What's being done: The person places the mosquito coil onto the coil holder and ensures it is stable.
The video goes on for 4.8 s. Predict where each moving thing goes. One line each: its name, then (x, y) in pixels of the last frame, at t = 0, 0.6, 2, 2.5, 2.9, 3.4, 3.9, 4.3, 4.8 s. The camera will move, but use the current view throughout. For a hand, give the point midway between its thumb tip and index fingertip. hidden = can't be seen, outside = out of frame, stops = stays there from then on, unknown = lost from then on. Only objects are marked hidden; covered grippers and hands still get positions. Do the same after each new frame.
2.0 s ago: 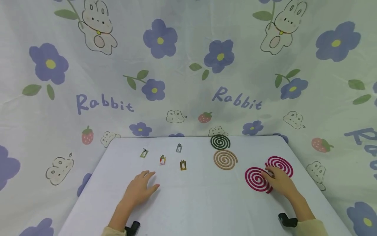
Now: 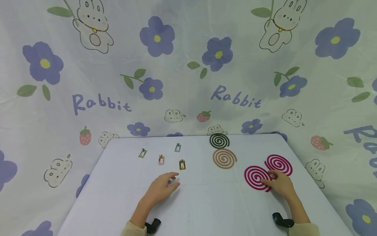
left hand: (175, 181) (183, 179) (215, 176) (226, 178) (233, 178) (238, 179) (239, 178) (240, 178) (242, 180)

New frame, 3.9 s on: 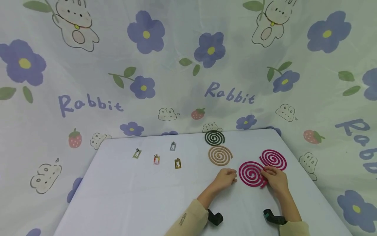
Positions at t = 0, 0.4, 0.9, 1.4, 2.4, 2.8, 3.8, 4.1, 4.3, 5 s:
magenta mosquito coil: (252, 174) (252, 174) (251, 174) (249, 172) (243, 174) (238, 175) (225, 176) (222, 176) (219, 176) (211, 176)
left hand: (234, 175) (235, 174) (238, 177) (237, 175) (231, 170) (229, 170) (216, 172) (213, 172) (211, 173) (202, 172)
right hand: (262, 171) (261, 172) (261, 172) (259, 169) (247, 168) (244, 172) (230, 175) (225, 175) (222, 175) (212, 174)

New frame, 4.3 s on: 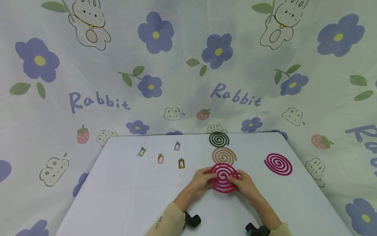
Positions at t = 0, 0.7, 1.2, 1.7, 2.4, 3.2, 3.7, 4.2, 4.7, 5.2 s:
magenta mosquito coil: (223, 178) (214, 177) (208, 176) (202, 177) (196, 176) (189, 172) (185, 167) (184, 163) (182, 161) (182, 160)
left hand: (215, 174) (206, 172) (200, 172) (194, 173) (188, 173) (180, 169) (177, 164) (174, 160) (173, 159) (173, 158)
right hand: (226, 177) (215, 175) (209, 174) (203, 175) (197, 175) (189, 171) (186, 165) (184, 161) (183, 159) (181, 157)

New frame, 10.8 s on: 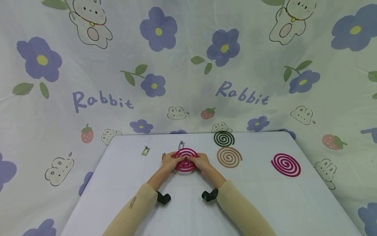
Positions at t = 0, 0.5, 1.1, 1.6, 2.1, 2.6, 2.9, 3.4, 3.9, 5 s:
left hand: (179, 156) (179, 156) (179, 157) (179, 157) (179, 157) (177, 157) (173, 160) (167, 165) (167, 174) (200, 173)
right hand: (185, 159) (185, 159) (185, 158) (185, 158) (186, 157) (186, 158) (189, 160) (194, 165) (201, 176) (233, 164)

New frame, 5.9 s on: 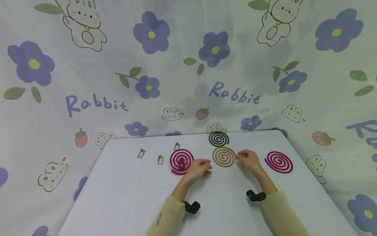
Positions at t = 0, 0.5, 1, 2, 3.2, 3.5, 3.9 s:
left hand: (208, 165) (212, 162) (214, 162) (215, 163) (217, 157) (215, 156) (213, 154)
right hand: (235, 156) (236, 152) (233, 150) (229, 154) (233, 151) (231, 150) (229, 151)

